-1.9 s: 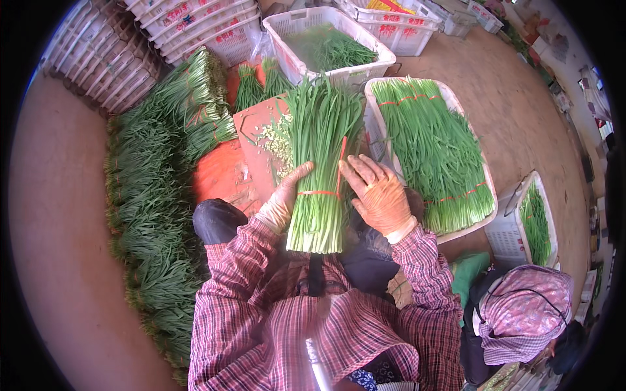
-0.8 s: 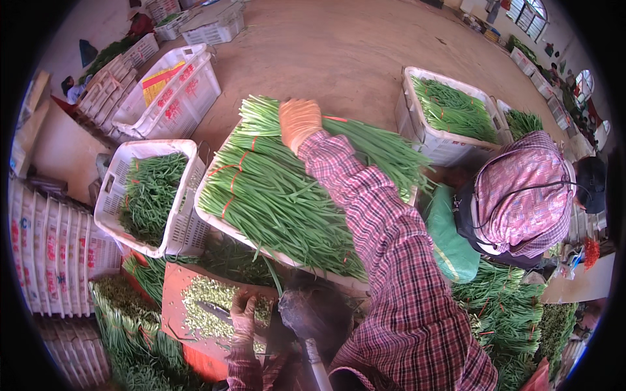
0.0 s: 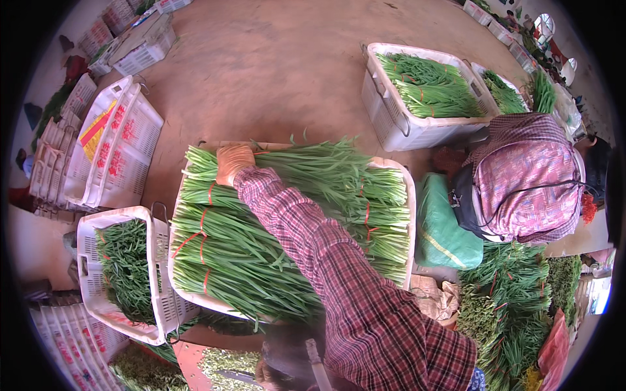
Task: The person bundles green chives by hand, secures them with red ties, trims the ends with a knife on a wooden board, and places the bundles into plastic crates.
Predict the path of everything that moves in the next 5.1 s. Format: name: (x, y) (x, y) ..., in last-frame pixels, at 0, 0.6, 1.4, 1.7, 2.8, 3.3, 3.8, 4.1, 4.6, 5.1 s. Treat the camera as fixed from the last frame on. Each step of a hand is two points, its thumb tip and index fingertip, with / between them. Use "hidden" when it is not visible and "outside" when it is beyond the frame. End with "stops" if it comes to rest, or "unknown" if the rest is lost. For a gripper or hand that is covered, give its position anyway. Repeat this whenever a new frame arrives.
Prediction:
bundle of green chives with red tie: (277, 168) (281, 163) (280, 168) (275, 170) (204, 262) outside outside outside outside outside
left hand: (265, 352)/(266, 351) (264, 357)/(270, 356) (260, 344)/(263, 343) (257, 342)/(260, 340) (236, 353)/(250, 335) outside/(252, 373) outside outside outside/(276, 385) outside
right hand: (223, 169)/(227, 157) (223, 172)/(230, 162) (223, 168)/(226, 152) (219, 166)/(223, 152) (201, 327)/(169, 326) outside outside outside outside outside

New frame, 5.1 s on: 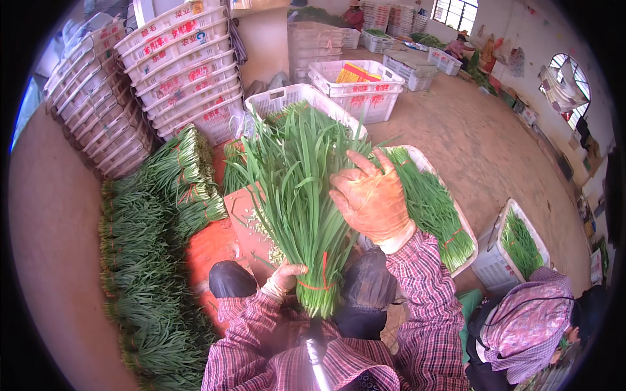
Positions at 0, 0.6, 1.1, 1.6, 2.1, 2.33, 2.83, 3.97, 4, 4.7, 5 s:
bundle of green chives with red tie: (308, 215) (315, 221) (317, 219) (323, 219) (319, 215) (321, 216) (316, 228) (339, 196) (336, 197) (340, 232) (339, 232)
left hand: (303, 272)/(315, 249) (303, 277)/(315, 254) (305, 273)/(316, 252) (312, 263)/(323, 247) (316, 255)/(321, 238) (321, 248)/(315, 231) (309, 239)/(306, 230) (342, 222)/(339, 214) (339, 222)/(337, 215) (329, 242)/(331, 234) (328, 241)/(330, 234)
right hand: (338, 194)/(336, 180) (348, 174)/(351, 164) (372, 181)/(380, 184) (394, 184)/(400, 176) (327, 233)/(342, 212) (331, 234)/(339, 218) (331, 235)/(339, 219) (343, 225)/(351, 206) (341, 225)/(347, 207) (345, 233)/(362, 211) (351, 230)/(360, 216)

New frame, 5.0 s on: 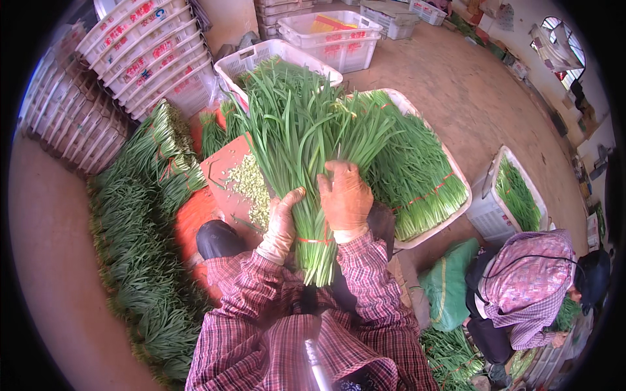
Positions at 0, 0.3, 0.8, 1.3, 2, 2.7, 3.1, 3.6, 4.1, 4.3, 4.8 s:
bundle of green chives with red tie: (310, 181) (309, 181) (318, 179) (325, 172) (349, 142) (337, 149) (337, 158) (324, 164) (310, 184) (301, 189) (299, 186)
left hand: (300, 192)/(304, 185) (301, 193)/(304, 186) (305, 191)/(307, 184) (315, 191)/(312, 181) (363, 186)/(364, 189) (360, 189)/(363, 194) (348, 186)/(352, 192) (313, 185)/(321, 191) (293, 201)/(296, 191) (290, 206)/(295, 197) (289, 203)/(294, 196)
right hand: (323, 178)/(330, 160) (323, 175)/(327, 172) (349, 170)/(358, 154) (334, 169)/(343, 164) (328, 167)/(338, 161) (318, 171)/(324, 166) (313, 174)/(317, 170) (305, 187)/(307, 184) (310, 194)/(312, 194) (306, 199)/(307, 200) (303, 202)/(303, 199)

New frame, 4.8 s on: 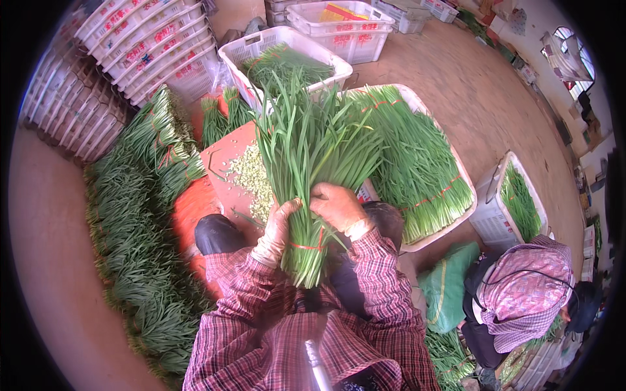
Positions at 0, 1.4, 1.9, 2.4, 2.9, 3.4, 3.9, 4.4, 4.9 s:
right hand: (309, 201)/(310, 197) (308, 195)/(310, 201) (316, 179)/(315, 184) (343, 148)/(337, 149) (331, 190)/(327, 180) (313, 228)/(303, 208) (310, 196)/(310, 187) (311, 198)/(313, 196) (312, 183)/(315, 184)

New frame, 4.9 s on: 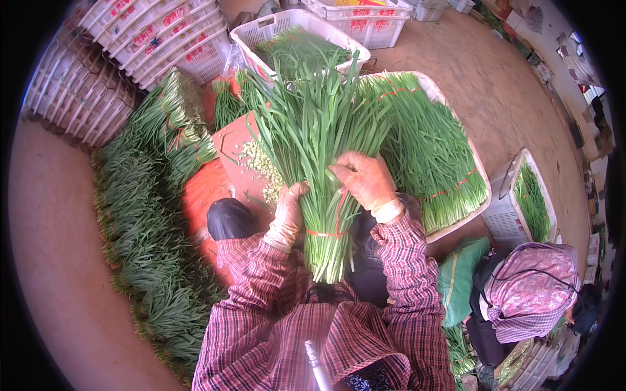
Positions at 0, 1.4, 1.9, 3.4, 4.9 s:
bundle of green chives with red tie: (322, 172) (313, 173) (309, 184) (314, 179) (285, 31)
left hand: (304, 187)/(315, 177) (300, 169)/(306, 164) (298, 214)/(308, 209) (304, 214)/(310, 205) (254, 164)/(243, 152)
right hand: (332, 168)/(334, 169) (316, 204)/(315, 189) (313, 206)/(310, 198) (335, 209)/(317, 178) (286, 44)/(298, 38)

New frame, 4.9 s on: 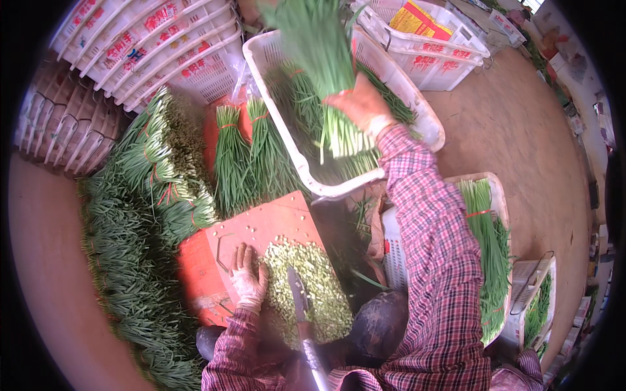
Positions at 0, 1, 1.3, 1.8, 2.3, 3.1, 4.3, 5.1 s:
bundle of green chives with red tie: (329, 70) (299, 131) (301, 131) (309, 128) (310, 128) (309, 128) (312, 124) (305, 129)
right hand: (327, 100)/(348, 84) (314, 154)/(319, 126) (312, 158)/(316, 127) (307, 152)/(329, 142) (317, 147)/(337, 138) (330, 165)/(334, 165) (329, 157)/(329, 153) (344, 177)/(346, 168)

